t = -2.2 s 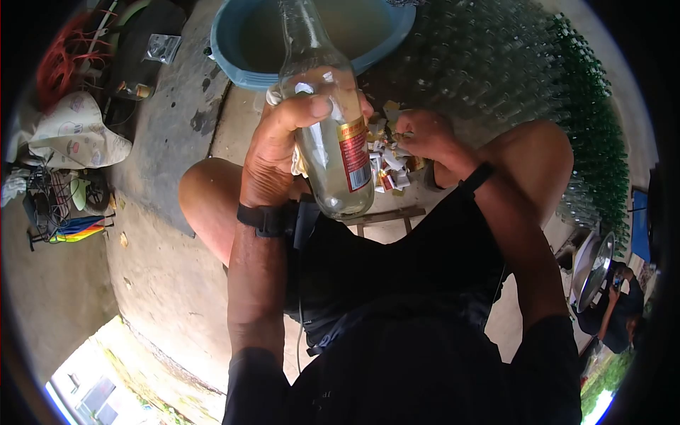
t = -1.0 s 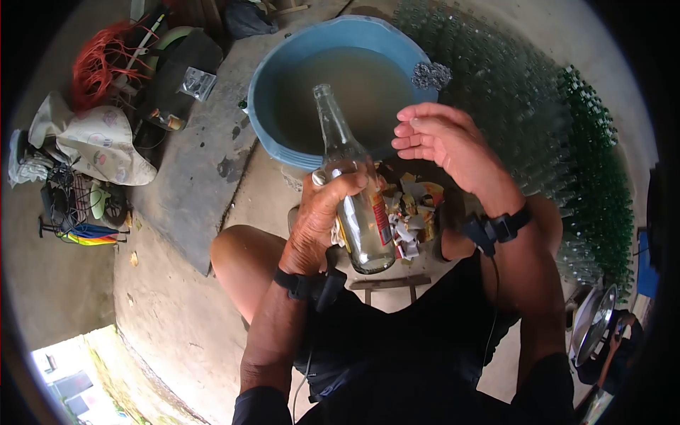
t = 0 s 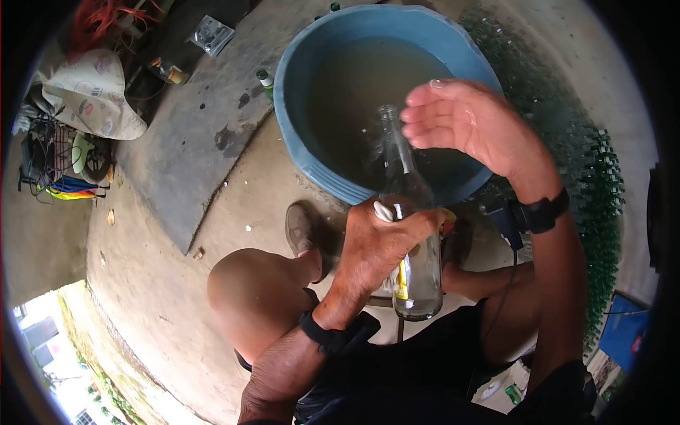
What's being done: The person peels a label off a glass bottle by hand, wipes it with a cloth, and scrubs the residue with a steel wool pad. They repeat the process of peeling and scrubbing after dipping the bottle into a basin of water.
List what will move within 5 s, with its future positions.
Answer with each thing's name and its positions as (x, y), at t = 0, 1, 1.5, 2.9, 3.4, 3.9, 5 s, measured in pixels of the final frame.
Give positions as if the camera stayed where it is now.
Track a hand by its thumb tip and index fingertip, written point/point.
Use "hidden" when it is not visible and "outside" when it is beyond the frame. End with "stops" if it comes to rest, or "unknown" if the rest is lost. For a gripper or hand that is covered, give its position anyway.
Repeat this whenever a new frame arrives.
clear glass bottle: (409, 218) (425, 234) (419, 222) (418, 219) (421, 218) (402, 203) (398, 212)
white cloth: (382, 211) (398, 221) (399, 227) (400, 224) (404, 228) (379, 217) (341, 199)
left hand: (442, 216)/(432, 209) (447, 240)/(438, 230) (447, 242)/(434, 222) (439, 234)/(420, 213) (443, 235)/(418, 212) (445, 205)/(418, 194) (285, 103)/(323, 86)
right hand: (435, 83)/(418, 104) (419, 98)/(402, 142) (392, 128)/(394, 155) (427, 119)/(409, 118) (408, 142)/(407, 119) (425, 165)/(422, 138) (426, 292)/(432, 230)

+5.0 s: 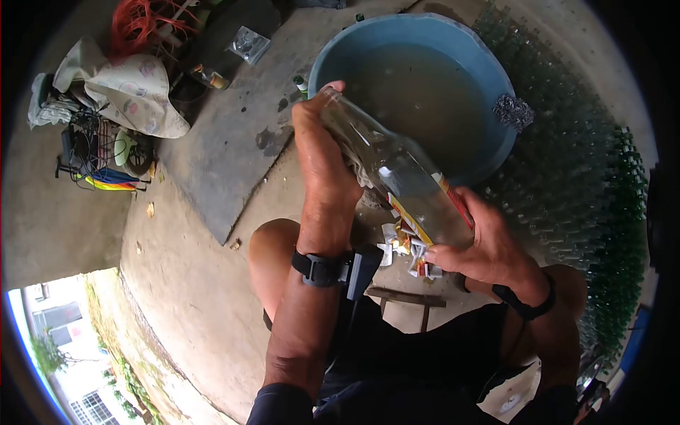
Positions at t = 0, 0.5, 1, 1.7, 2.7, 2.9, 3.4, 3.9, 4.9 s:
clear glass bottle: (404, 178) (401, 181) (409, 197) (446, 110) (458, 91) (457, 98) (435, 132) (432, 130) (427, 151)
white cloth: (359, 170) (365, 180) (363, 151) (397, 140) (441, 154) (403, 103) (374, 87) (383, 87) (382, 99)
red paper bottle label: (457, 202) (451, 205) hidden hidden hidden hidden (484, 166) (497, 166) (481, 182)
left hand: (313, 95)/(343, 83) (316, 84)/(344, 102) (310, 52)/(342, 68) (368, 80)/(406, 69) (443, 135)/(456, 136) (396, 101)/(409, 97) (357, 77)/(382, 72) (367, 62)/(388, 47) (387, 48)/(387, 68)
right hand: (432, 254)/(439, 200) (431, 248)/(443, 200) (457, 276)/(415, 253) (464, 215)/(437, 152) (482, 187)/(479, 123) (478, 188)/(475, 134) (453, 206)/(461, 162) (468, 223)/(468, 167) (451, 221)/(463, 173)

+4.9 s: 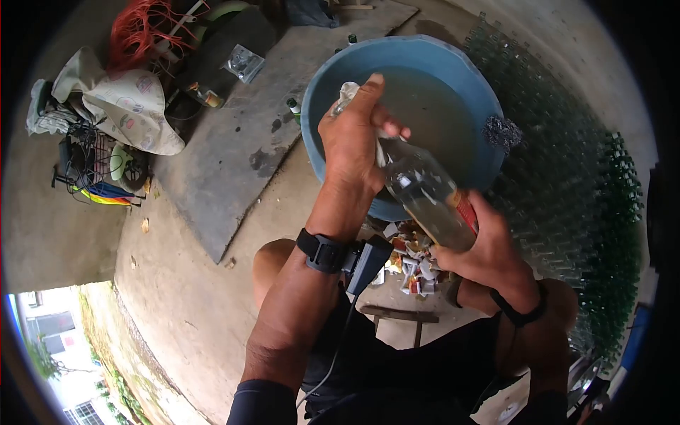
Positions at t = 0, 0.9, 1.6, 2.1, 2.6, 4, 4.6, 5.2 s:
clear glass bottle: (414, 183) (421, 185) (421, 182) (426, 174) (430, 174) (439, 163) (442, 177) (434, 157)
white cloth: (372, 133) (382, 135) (376, 135) (386, 125) (394, 123) (404, 124) (424, 140) (400, 125)
red paper bottle label: (465, 210) hidden hidden (470, 194) hidden (479, 184) (476, 185) (473, 186)
left hand: (377, 82)/(377, 102) (388, 69)/(382, 91) (380, 64)/(363, 97) (409, 95)/(404, 114) (423, 100)/(414, 112) (439, 112)/(437, 110) (428, 102)/(441, 113) (423, 103)/(428, 106)
right hand: (438, 247)/(449, 201) (446, 259)/(435, 222) (457, 254)/(428, 224) (450, 231)/(460, 191) (459, 239)/(444, 195) (453, 224)/(459, 171) (472, 237)/(441, 226) (445, 215)/(473, 166)

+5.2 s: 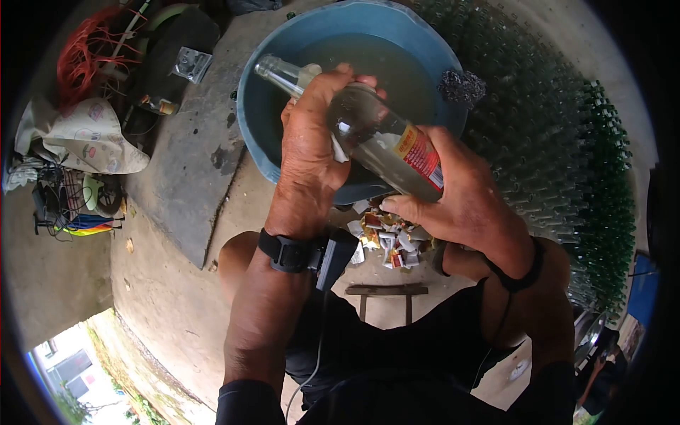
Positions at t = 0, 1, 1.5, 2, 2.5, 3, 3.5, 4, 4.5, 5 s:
clear glass bottle: (367, 130) (345, 130) (344, 129) (344, 132) (348, 139) (345, 137) (343, 138) (339, 139) (331, 134) (339, 140)
white cloth: (321, 101) (293, 86) (288, 87) (288, 88) (294, 94) (296, 94) (296, 97) (281, 97) (272, 96) (285, 100)
red paper bottle label: (422, 156) (407, 150) (399, 146) (402, 159) (401, 166) (403, 164) (405, 166) (409, 165) (408, 161) (406, 168)
left hand: (342, 69)/(354, 71) (344, 76)/(345, 81) (336, 75)/(339, 77) (339, 78)/(342, 79) (347, 86)/(350, 88) (350, 83)/(345, 85) (352, 89)/(347, 88) (339, 87)/(338, 86) (320, 93)/(323, 82) (333, 104)/(335, 96)
right hand: (394, 194)/(419, 131) (407, 145)/(411, 140) (420, 154)/(409, 147) (443, 164)/(436, 174) (422, 167)/(406, 174) (402, 176)/(414, 163) (405, 172)/(415, 168) (416, 165)/(420, 166) (420, 166)/(422, 166) (401, 175)/(412, 177)

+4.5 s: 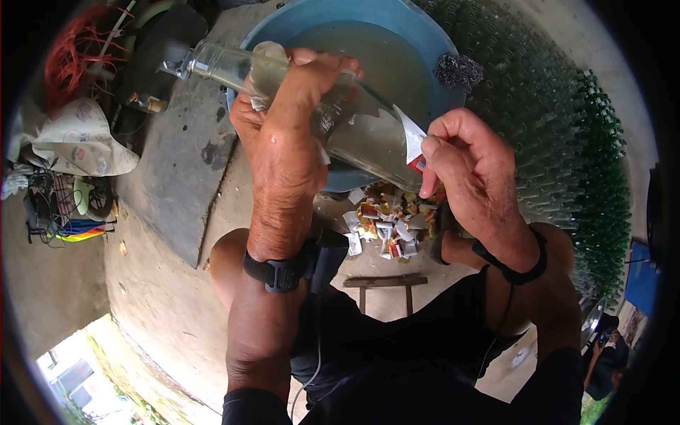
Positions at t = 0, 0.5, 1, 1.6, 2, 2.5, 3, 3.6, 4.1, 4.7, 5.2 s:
clear glass bottle: (331, 112) (341, 116) (337, 116) (311, 117) (301, 119) (303, 133) (307, 138) (315, 141) (328, 151) (334, 158) (334, 159)
white cloth: (268, 72) (282, 74) (273, 73) (229, 74) (216, 75) (216, 83) (224, 81) (243, 82) (254, 86) (274, 88) (275, 87)
red paper bottle label: (412, 140) (411, 148) (419, 151) (420, 142) (427, 137) (432, 163) (422, 231) hidden hidden hidden hidden
small torn label remnant: hidden hidden hidden (397, 127) (384, 128) (382, 146) (384, 153) (394, 165) (396, 175) (398, 189) (397, 189)
left hand: (319, 67)/(321, 58) (335, 77)/(336, 70) (327, 78)/(326, 67) (270, 69)/(276, 59) (254, 70)/(257, 63) (255, 79)/(260, 71) (266, 78)/(267, 69) (288, 80)/(289, 72) (297, 84)/(313, 84) (313, 90)/(331, 90) (315, 90)/(330, 90)
right hand: (425, 145)/(427, 146) (407, 155)/(418, 157) (423, 146)/(430, 160) (437, 140)/(440, 153) (453, 133)/(453, 144) (452, 168)/(453, 174) (430, 223)/(438, 215) (416, 177)/(422, 177) (416, 177)/(419, 176) (415, 178)/(420, 177) (421, 189)/(415, 191)

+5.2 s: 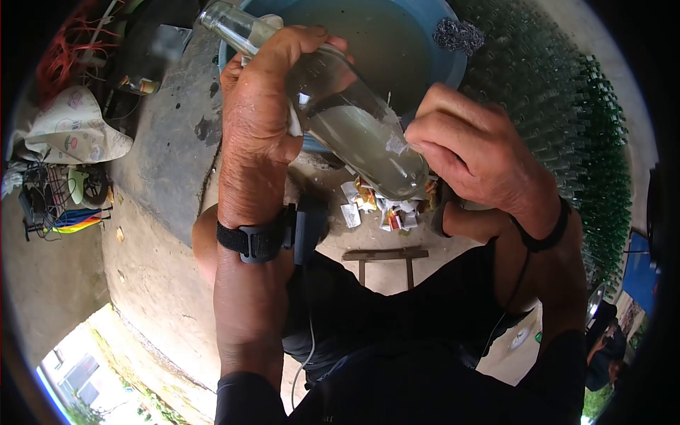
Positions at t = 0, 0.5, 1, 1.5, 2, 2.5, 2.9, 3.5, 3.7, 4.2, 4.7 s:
clear glass bottle: (329, 104) (342, 116) (343, 112) (348, 117) (346, 116) (332, 105) (328, 100) (340, 106) (339, 107) (324, 93) (280, 76)
white cloth: (266, 32) (288, 37) (287, 33) (295, 31) (299, 31) (264, 25) (262, 22) (287, 24) (285, 24) (237, 28) hidden
small torn label remnant: (398, 138) (405, 144) (421, 121) (407, 123) (411, 154) (431, 230) (424, 216) hidden hidden hidden hidden
left hand: (308, 33)/(324, 34) (336, 47)/(344, 46) (327, 41)/(345, 44) (328, 46)/(354, 48) (339, 44)/(350, 47) (303, 32)/(311, 28) (303, 37)/(314, 32) (320, 48)/(343, 45) (324, 46)/(340, 45) (278, 32)/(278, 23) (222, 36)/(238, 28)
right hand: (424, 138)/(419, 138) (434, 126)/(428, 127) (448, 110)/(439, 103) (416, 144)/(422, 126) (423, 167)/(426, 165) (450, 223)/(444, 220) (437, 216)/(444, 211) (425, 138)/(421, 134) (425, 136)/(421, 135) (450, 157)/(454, 157) (451, 39)/(454, 20)

